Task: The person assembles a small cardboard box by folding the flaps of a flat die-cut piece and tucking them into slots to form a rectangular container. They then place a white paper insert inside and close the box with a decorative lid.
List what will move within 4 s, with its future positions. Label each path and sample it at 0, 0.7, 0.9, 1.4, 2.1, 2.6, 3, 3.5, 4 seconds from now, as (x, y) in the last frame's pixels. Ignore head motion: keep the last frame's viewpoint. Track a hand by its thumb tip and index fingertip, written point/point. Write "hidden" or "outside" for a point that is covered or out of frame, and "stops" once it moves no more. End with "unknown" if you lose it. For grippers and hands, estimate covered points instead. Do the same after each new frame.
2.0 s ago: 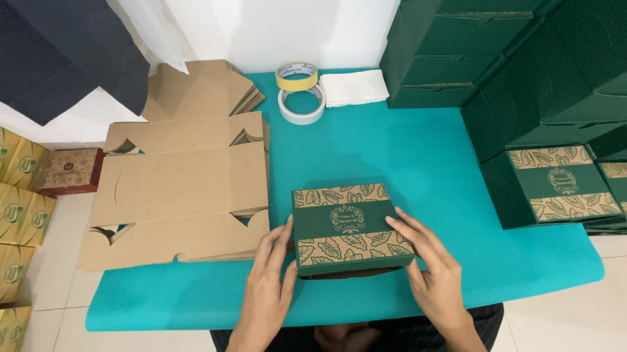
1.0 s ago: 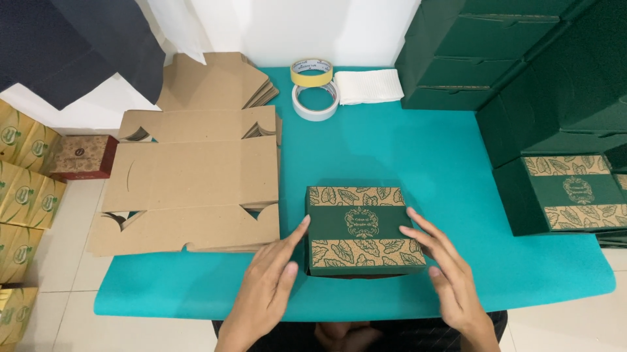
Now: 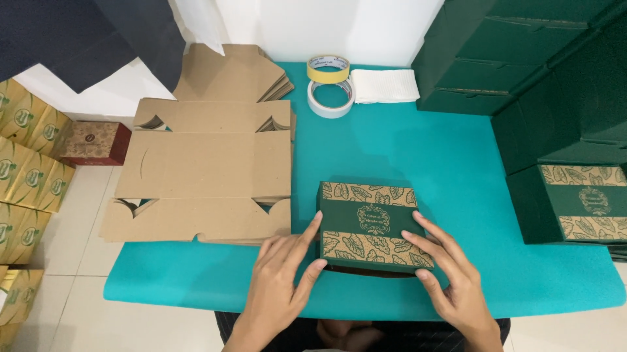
left hand: (323, 261)/(318, 215) (322, 264)/(319, 219) (321, 265)/(331, 232) (337, 286)/(339, 248) (330, 273)/(339, 249) (331, 274)/(334, 249) (325, 272)/(332, 254) (334, 264)/(344, 245) (357, 230)/(344, 187)
right hand: (420, 270)/(405, 234) (418, 271)/(403, 239) (415, 274)/(401, 242) (424, 273)/(402, 244) (415, 276)/(394, 250) (408, 273)/(396, 259) (401, 276)/(391, 261) (412, 263)/(398, 247) (378, 236)/(393, 194)

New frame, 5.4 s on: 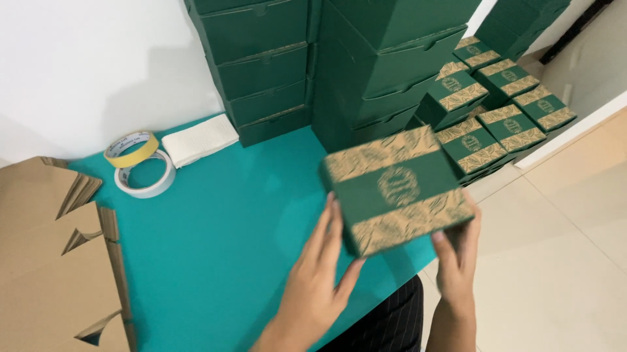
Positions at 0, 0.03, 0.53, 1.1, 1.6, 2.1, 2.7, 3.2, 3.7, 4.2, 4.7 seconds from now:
green box with leaf-patterned lid: (397, 190) (408, 183) (434, 155) (429, 153) (403, 169) stops
flat die-cut cardboard box blank: (34, 262) (34, 262) (34, 262) (34, 262) (34, 262) (34, 262) (34, 262) (58, 260) (54, 258) (63, 257) (117, 258)
left hand: (364, 260)/(341, 205) (375, 249)/(354, 194) (402, 212)/(396, 169) (398, 210)/(391, 171) (388, 236)/(387, 192) (251, 345)/(259, 320) outside/(53, 337) outside/(50, 342) outside/(56, 346) outside/(17, 345) outside
right hand: (437, 232)/(456, 195) (447, 225)/(465, 189) (464, 184)/(477, 155) (460, 175)/(472, 144) (476, 180)/(498, 151) (337, 230)/(331, 221) outside/(105, 329) outside/(93, 332) outside/(89, 325) (130, 270)/(120, 253) (175, 262)/(167, 228)

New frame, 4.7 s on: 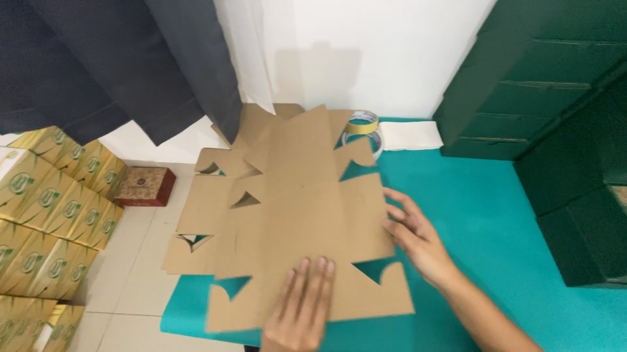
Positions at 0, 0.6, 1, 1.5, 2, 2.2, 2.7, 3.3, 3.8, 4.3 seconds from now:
flat die-cut cardboard box blank: (304, 200) (391, 249) (393, 248) (391, 244) (391, 246) (392, 246) (394, 248) (394, 245) (396, 247) (401, 234)
left hand: (323, 303)/(330, 266) outside/(452, 343) outside/(392, 324) (383, 308)/(357, 301) (366, 312)/(379, 285) (394, 341)/(398, 312) (391, 351)/(385, 309) (387, 324)/(369, 270) outside/(380, 341) outside/(385, 332)
right hand: (387, 221)/(381, 192) (503, 321)/(512, 281) outside/(432, 336) (459, 313)/(466, 307) (449, 306)/(453, 284) (431, 345)/(407, 317) (434, 350)/(429, 314) (455, 320)/(469, 285) outside outside/(484, 339)

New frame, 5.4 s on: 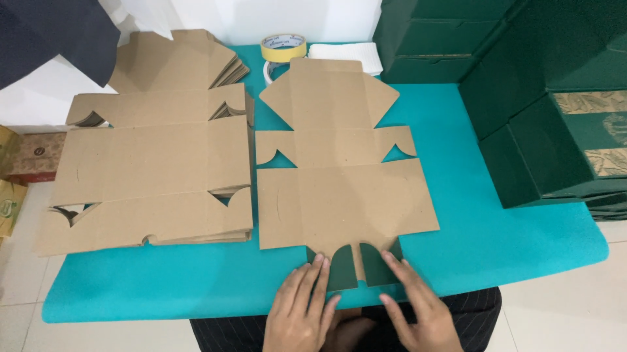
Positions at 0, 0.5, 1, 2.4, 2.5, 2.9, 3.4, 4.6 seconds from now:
flat die-cut cardboard box blank: (339, 166) (340, 167) (340, 169) (341, 167) (340, 167) (341, 167) (338, 169) (349, 197)
left hand: (340, 297)/(328, 261) (331, 299)/(317, 265) (291, 278)/(257, 238) (366, 253)/(328, 211) (366, 251)/(330, 209) (368, 248)/(328, 201) (367, 248)/(328, 201) (335, 277)/(332, 242)
right hand: (383, 297)/(386, 259) (375, 302)/(395, 257) (433, 267)/(455, 241) (410, 228)/(407, 186) (406, 227)/(394, 190) (398, 238)/(434, 184) (360, 248)/(388, 193) (378, 310)/(362, 266)

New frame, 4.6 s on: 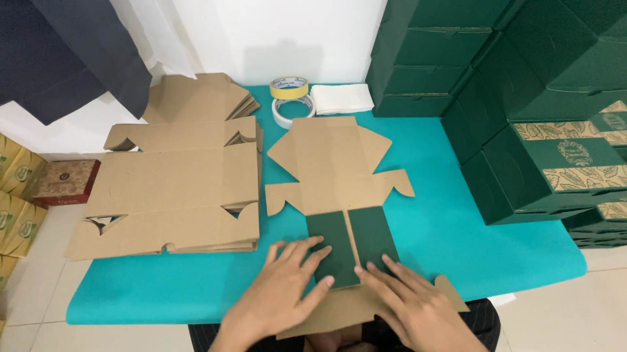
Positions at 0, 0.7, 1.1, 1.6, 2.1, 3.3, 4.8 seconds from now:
flat die-cut cardboard box blank: (344, 209) (347, 216) (346, 216) (347, 214) (348, 214) (357, 187) (341, 181)
left hand: (332, 277)/(330, 250) (342, 279)/(335, 236) (342, 274)/(337, 234) (289, 245)/(327, 225) (320, 297)/(329, 224) (322, 218)/(309, 217) (330, 222)/(326, 193)
right hand: (372, 314)/(356, 271) (430, 215)/(420, 196) (408, 232)/(389, 219) (400, 239)/(375, 230) (396, 248)/(374, 230) (388, 212)/(386, 211) (332, 236)/(336, 199)

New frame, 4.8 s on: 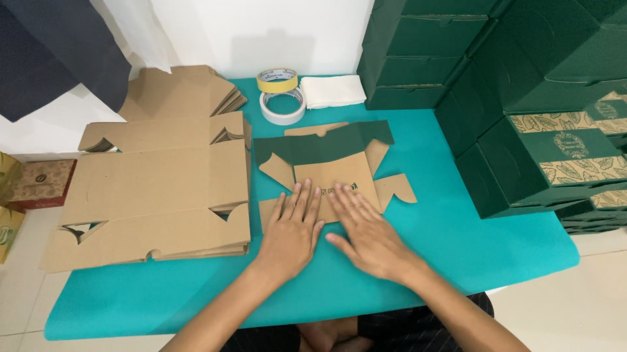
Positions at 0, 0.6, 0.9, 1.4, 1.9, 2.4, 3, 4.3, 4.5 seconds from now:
flat die-cut cardboard box blank: (334, 178) (342, 172) (373, 188) (342, 202) stops
left hand: (324, 221)/(319, 191) (319, 217)/(309, 174) (335, 208)/(319, 164) (291, 275)/(241, 232) (355, 292)/(370, 261) (348, 261)/(349, 227) (358, 270)/(362, 242) (388, 270)/(394, 236) (388, 269)/(394, 235)
right hand: (326, 236)/(329, 197) (374, 209)/(395, 175) (383, 233)/(392, 239) (326, 255)/(328, 219) (375, 271)/(349, 241) (395, 265)/(382, 240) (385, 230)/(401, 202) (400, 222)/(429, 185) (398, 227)/(438, 187)

